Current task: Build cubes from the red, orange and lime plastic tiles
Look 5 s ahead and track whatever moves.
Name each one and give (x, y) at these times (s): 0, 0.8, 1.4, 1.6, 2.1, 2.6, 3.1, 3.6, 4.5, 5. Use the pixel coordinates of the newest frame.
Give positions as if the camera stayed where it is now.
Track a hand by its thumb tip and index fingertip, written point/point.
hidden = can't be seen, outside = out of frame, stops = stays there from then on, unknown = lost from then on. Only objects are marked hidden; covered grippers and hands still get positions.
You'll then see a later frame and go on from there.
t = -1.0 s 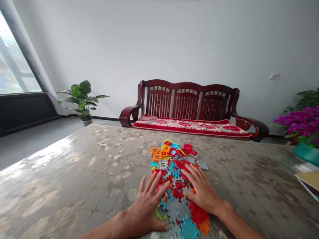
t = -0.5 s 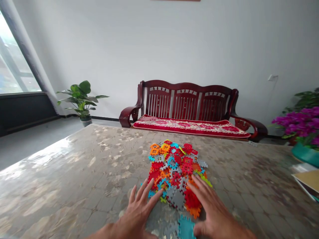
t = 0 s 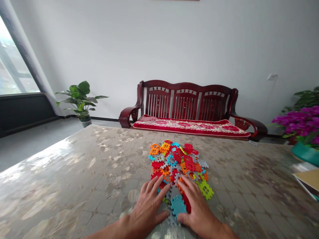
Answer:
pile of colourful plastic tiles: (177, 174) (176, 165) (178, 168) (178, 167) (176, 166) (177, 167) (175, 170) (173, 172) (173, 168) (172, 164)
solid orange tile: (190, 212) (190, 212) (190, 212) (190, 212) (190, 212) (190, 212) (190, 212) (190, 212) (198, 195) (200, 206)
left hand: (163, 217)/(171, 187) (165, 176)/(172, 170) (171, 178)/(174, 162) (182, 207)/(183, 173) (184, 179)/(188, 165) (183, 158)/(188, 153) (167, 155)/(170, 151) (165, 231)/(168, 181) (186, 204)/(181, 177) (185, 191)/(182, 174)
right hand: (178, 216)/(178, 183) (176, 175)/(174, 170) (196, 156)/(195, 151) (200, 160)/(199, 155) (191, 160)/(190, 160) unknown

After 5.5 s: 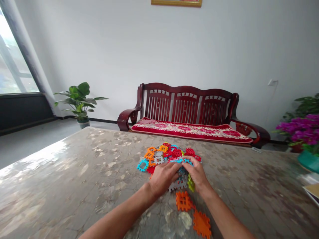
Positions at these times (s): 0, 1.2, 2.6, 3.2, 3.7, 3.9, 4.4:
solid orange tile: (202, 224) (202, 225) (177, 222) (174, 217) (176, 179) (174, 160) (169, 161)
orange window tile: (183, 201) (183, 201) (183, 201) (167, 210) (172, 174) hidden hidden
left hand: (178, 174)/(182, 168) (180, 213)/(182, 187) (157, 158)/(155, 152) (143, 155)/(142, 151) (144, 156)/(143, 153) stops
right hand: (182, 163)/(182, 159) (198, 220)/(190, 186) (187, 174)/(181, 167) (174, 225)/(164, 210) (180, 180)/(172, 170) (177, 156)/(174, 150) (190, 149)/(188, 149)

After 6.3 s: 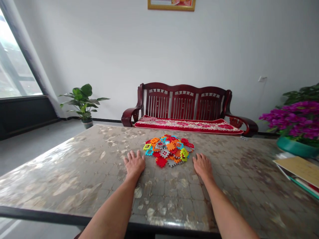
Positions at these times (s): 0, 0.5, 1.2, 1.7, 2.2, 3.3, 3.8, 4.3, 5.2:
left hand: (143, 156)/(138, 152) (143, 156)/(139, 152) (159, 161)/(156, 147) (170, 166)/(170, 149) (166, 163)/(168, 147) (148, 142)/(145, 138) (147, 139)/(147, 138) (148, 139)/(148, 139) (147, 139)/(149, 140)
right hand: (195, 158)/(197, 155) (195, 158)/(197, 156) (187, 162)/(191, 149) (179, 163)/(180, 146) (175, 161)/(177, 145) (191, 146)/(191, 143) (191, 147)/(192, 142) (195, 144)/(196, 140) (196, 150)/(195, 142)

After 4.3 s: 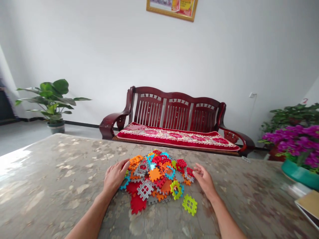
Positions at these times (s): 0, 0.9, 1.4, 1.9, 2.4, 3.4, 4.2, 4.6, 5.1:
red frame tile: (190, 173) (193, 179) (197, 177) (192, 165) (192, 165) hidden (193, 166) stops
red plastic tile: (181, 164) (181, 164) (181, 164) (181, 164) (181, 164) (181, 164) (192, 160) (195, 167) (195, 166)
right hand: (193, 171)/(194, 164) (194, 180)/(193, 167) (196, 182)/(193, 168) (202, 171)/(201, 163) (196, 170)/(196, 160) (190, 170)/(183, 161) (196, 159)/(194, 158) (202, 164)/(202, 162) (194, 166)/(198, 162)

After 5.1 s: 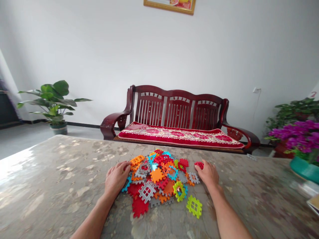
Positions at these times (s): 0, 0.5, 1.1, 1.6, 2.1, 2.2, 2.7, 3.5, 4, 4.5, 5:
solid red tile: (184, 163) (184, 163) (185, 163) (186, 164) (201, 164) stops
red window tile: hidden hidden hidden (181, 168) (181, 168) (181, 168) (182, 167) (207, 160) (204, 163) (202, 164) (201, 165)
right hand: (197, 165)/(202, 161) (199, 166)/(201, 161) (188, 168)/(185, 159) (188, 165)/(187, 157) (202, 164)/(207, 158) (202, 166)/(206, 160) (187, 173)/(182, 161) (205, 159)/(206, 154) (209, 161)/(208, 158) (207, 162)/(208, 161) (206, 164)/(207, 163)

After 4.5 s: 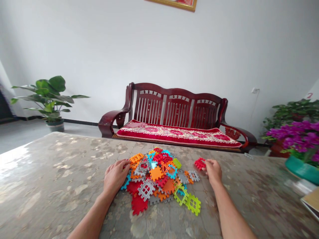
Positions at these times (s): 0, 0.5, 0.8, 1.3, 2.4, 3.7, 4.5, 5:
red plastic tile: hidden hidden hidden hidden hidden (177, 159) (178, 163) (203, 160)
right hand: (206, 160)/(206, 160) (205, 162)/(206, 162) (200, 164)/(205, 159) (199, 163)/(205, 158) (177, 161)/(173, 155) (181, 159)/(180, 159) (179, 166)/(179, 159) (204, 162)/(208, 157)

